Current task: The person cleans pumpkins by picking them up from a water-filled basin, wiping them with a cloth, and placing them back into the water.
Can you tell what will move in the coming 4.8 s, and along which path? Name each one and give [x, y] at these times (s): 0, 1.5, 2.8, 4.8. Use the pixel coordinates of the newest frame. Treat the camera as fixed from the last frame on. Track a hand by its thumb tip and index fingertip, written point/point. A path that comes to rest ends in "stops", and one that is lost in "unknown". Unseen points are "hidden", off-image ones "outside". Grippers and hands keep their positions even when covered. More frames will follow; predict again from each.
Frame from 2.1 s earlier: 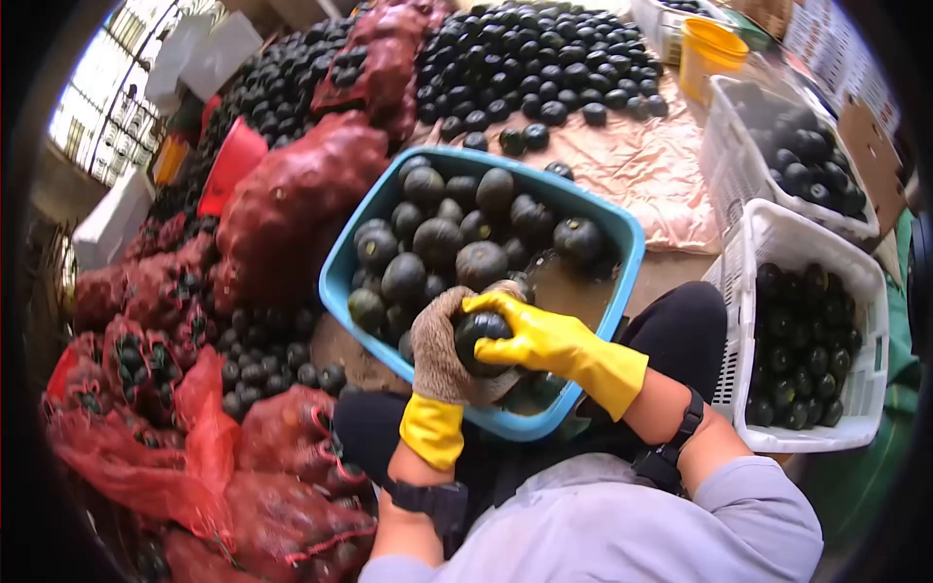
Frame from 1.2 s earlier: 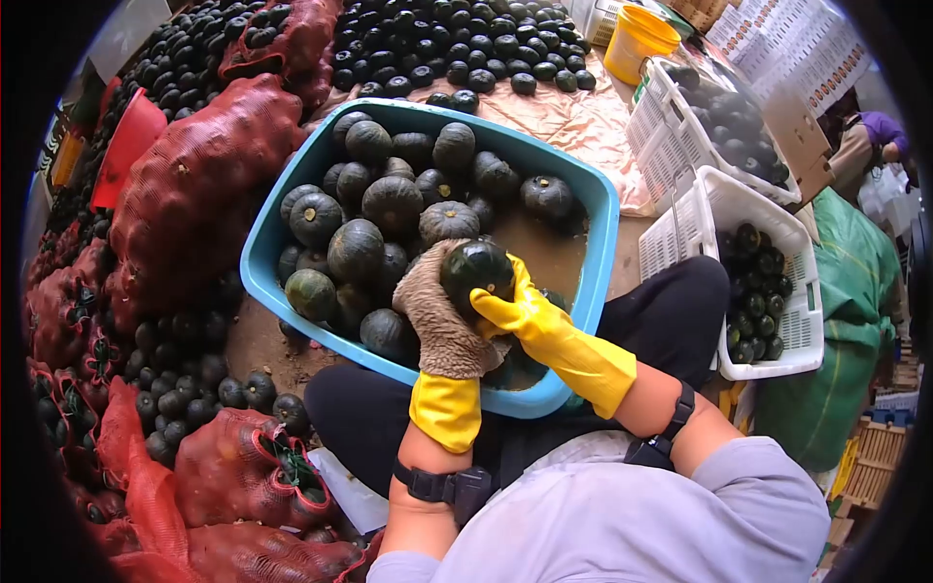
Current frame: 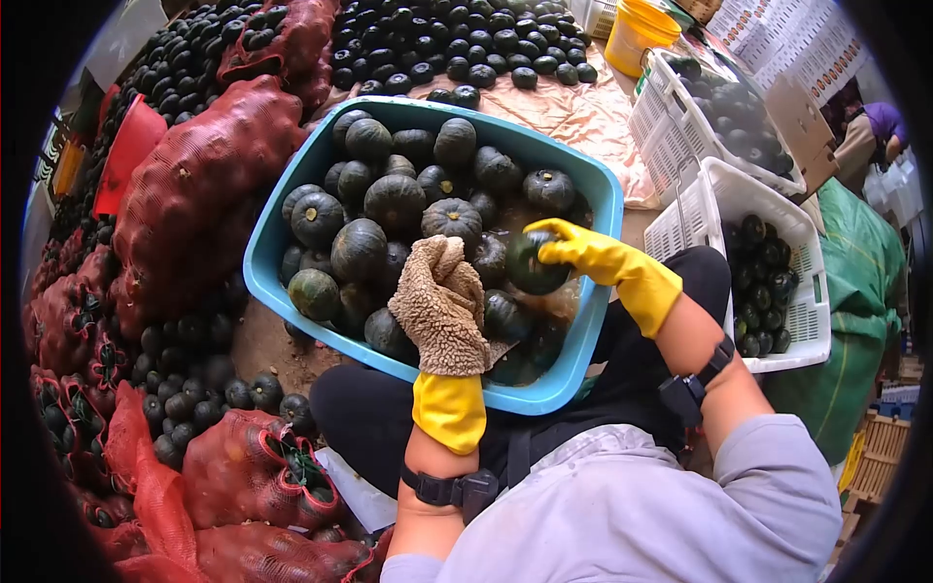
beige textured cloth: [440, 306] [422, 312] [439, 307] [450, 324]
glossy dark green pumpkin: [536, 261] [467, 287] hidden hidden
ribbed gray-green pumpkin: [452, 222] [452, 222] [536, 242] [469, 292]
left hand: [430, 248]/[444, 241] [498, 304]/[452, 247] [420, 253]/[418, 270] [522, 296]/[508, 259]
right hand: [537, 252]/[524, 235] [482, 304]/[474, 241] [546, 204]/[521, 212] [441, 304]/[429, 269]

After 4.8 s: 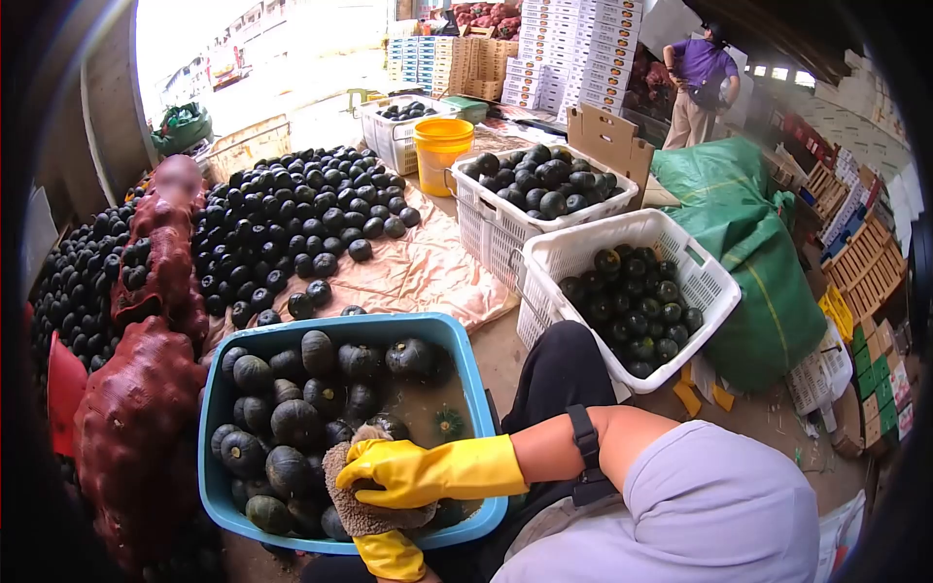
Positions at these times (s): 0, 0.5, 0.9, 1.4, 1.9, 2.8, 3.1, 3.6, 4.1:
beige textured cloth: [364, 503] [370, 500] [372, 502] [362, 503] [364, 495] [369, 480] [364, 478] [361, 486] [344, 510]
ribbed gray-green pumpkin: [367, 475] [364, 459] [373, 465] [349, 460] [361, 449] [381, 434] [373, 445] [373, 449] [484, 307]
left hand: [404, 462]/[382, 440] [356, 455]/[364, 433] [394, 461]/[359, 445] [385, 459]/[336, 445] [388, 454]/[339, 443] [396, 458]/[359, 425] [375, 451]/[347, 425] [378, 453]/[350, 441] [307, 465]/[316, 470]
right hand: [355, 490]/[335, 469] [365, 477]/[345, 442] [367, 477]/[346, 447] [346, 466]/[348, 431] [371, 462]/[362, 428] [376, 443]/[359, 396] [365, 445]/[358, 418] [380, 462]/[363, 420] [505, 305]/[477, 303]

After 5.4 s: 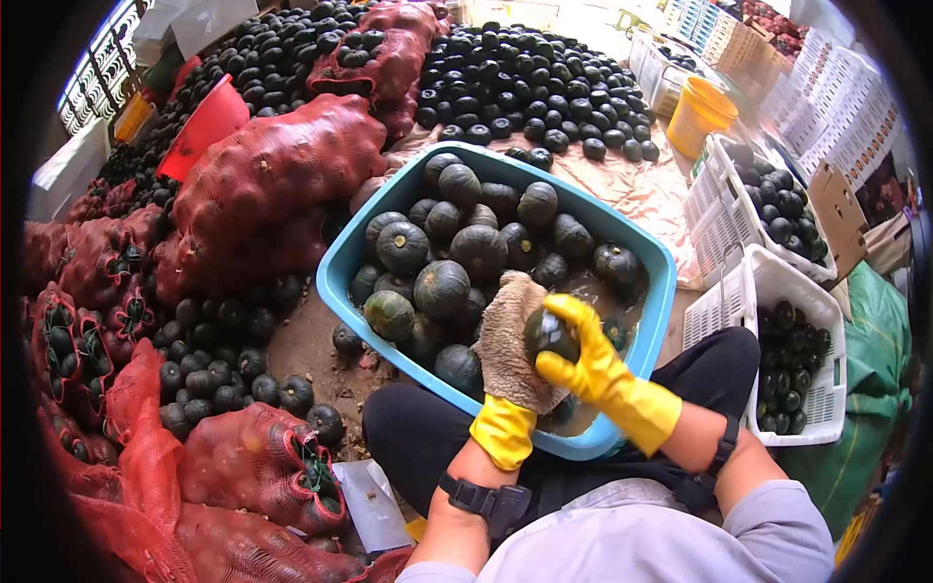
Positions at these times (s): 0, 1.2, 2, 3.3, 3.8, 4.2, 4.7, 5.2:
beige textured cloth: [510, 343] [519, 350] [535, 349] [500, 338] [541, 360] stops
small dark green pumpkin: [553, 335] [567, 325] [585, 337] hidden hidden hidden hidden hidden
round dark green pumpkin: hidden hidden hidden hidden [583, 307] [567, 333] [570, 317] [571, 347]
left hand: [568, 323]/[547, 282] [580, 350]/[553, 297] [595, 353]/[590, 316] [495, 288]/[511, 286] [601, 333]/[587, 297] [593, 345]/[593, 302] [594, 345]/[572, 293] [587, 361]/[577, 317]
right hand: [541, 352]/[560, 295] [562, 344]/[576, 291] [573, 354]/[581, 320] [540, 333]/[534, 302] [555, 325]/[574, 288] [562, 330]/[555, 299] [573, 322]/[578, 276] [566, 369]/[559, 308]

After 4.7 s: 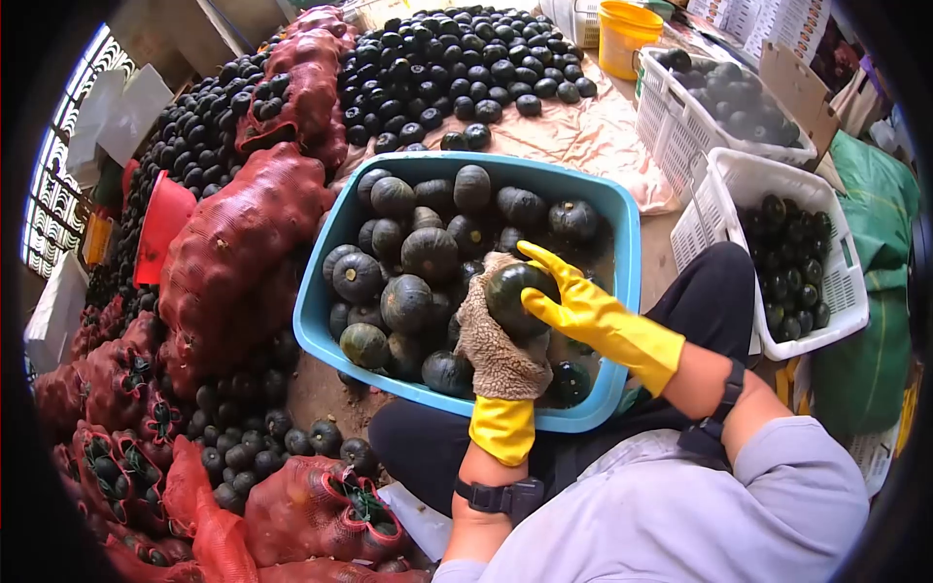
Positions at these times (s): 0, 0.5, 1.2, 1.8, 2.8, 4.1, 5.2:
beige textured cloth: [499, 343] [497, 351] [529, 340] [551, 341] [473, 332] [488, 327] [494, 331]
round dark green pumpkin: [520, 297] [531, 326] [530, 308] [547, 298] [413, 35] hidden hidden
left hand: [556, 316]/[513, 273] [554, 335]/[524, 296] [567, 310]/[547, 289] [592, 317]/[550, 285] [467, 285]/[475, 277] [485, 280]/[492, 275] [565, 299]/[525, 264]
right hand: [525, 302]/[519, 252] [535, 349]/[510, 290] [518, 313]/[522, 285] [543, 305]/[528, 276] [453, 77]/[434, 77] [529, 334]/[514, 295] [513, 318]/[515, 268]

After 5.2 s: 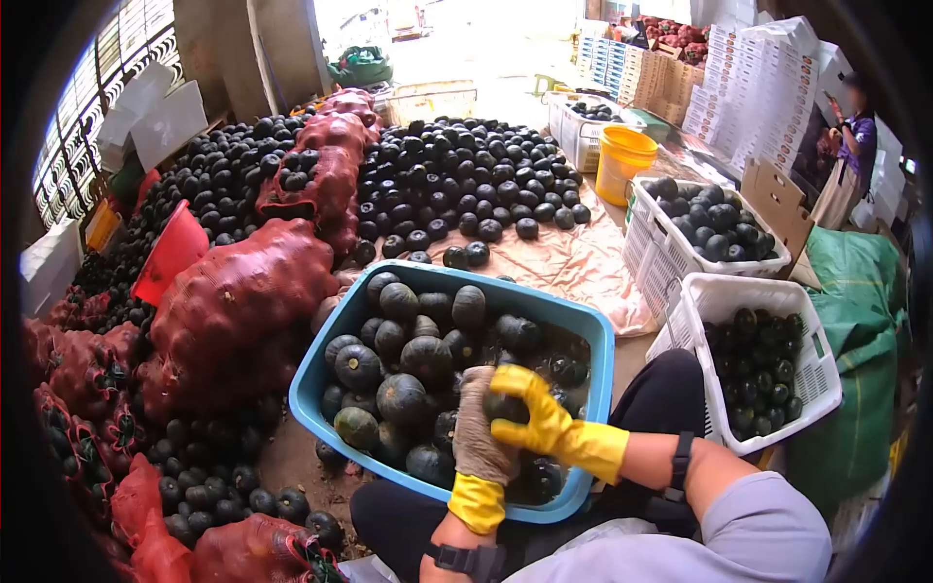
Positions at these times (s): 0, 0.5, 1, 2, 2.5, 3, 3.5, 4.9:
beige textured cloth: [480, 430] [473, 433] [462, 439] [462, 432] [463, 425] [468, 427] [459, 424] [457, 436]
striped dark green pumpkin: [518, 332] [518, 332] [518, 332] [518, 332] [515, 337] [522, 341] [493, 408] [489, 403]
left hand: [543, 408]/[512, 377] [530, 432]/[509, 382] [513, 422]/[471, 388] [451, 391]/[473, 388] [457, 383]/[473, 377] [462, 383]/[477, 378] [498, 391]/[479, 379] [509, 417]/[469, 383]
right hand: [496, 421]/[503, 380] [491, 411]/[485, 387] [493, 403]/[490, 383] [519, 336]/[510, 331] [506, 347]/[519, 317] [519, 362]/[518, 317] [494, 410]/[491, 372] [500, 396]/[490, 380]

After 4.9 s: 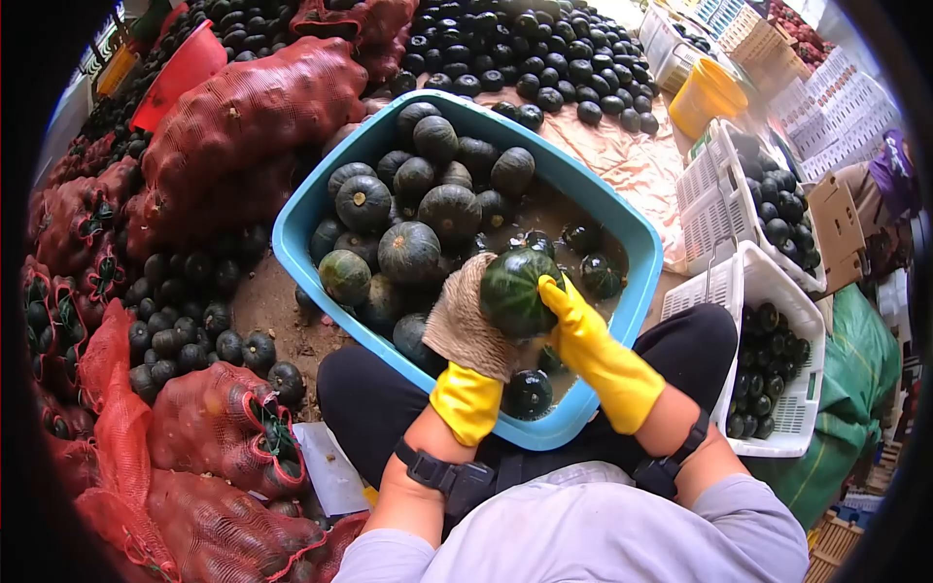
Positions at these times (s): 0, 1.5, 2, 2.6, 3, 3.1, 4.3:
striped dark green pumpkin: [520, 293] [529, 285] [526, 165] hidden hidden hidden hidden
squat gray-green pumpkin: [512, 171] [512, 171] [516, 171] [523, 171] [556, 195] stops
left hand: [534, 315]/[501, 258] [529, 302]/[510, 258] [503, 273]/[495, 275] [469, 255]/[484, 252] stops
right hand: [535, 288]/[524, 261] [531, 308]/[538, 251] [536, 164]/[524, 135] [485, 221]/[491, 186] [517, 287]/[513, 244] [516, 280]/[511, 246] [498, 246]/[502, 224]

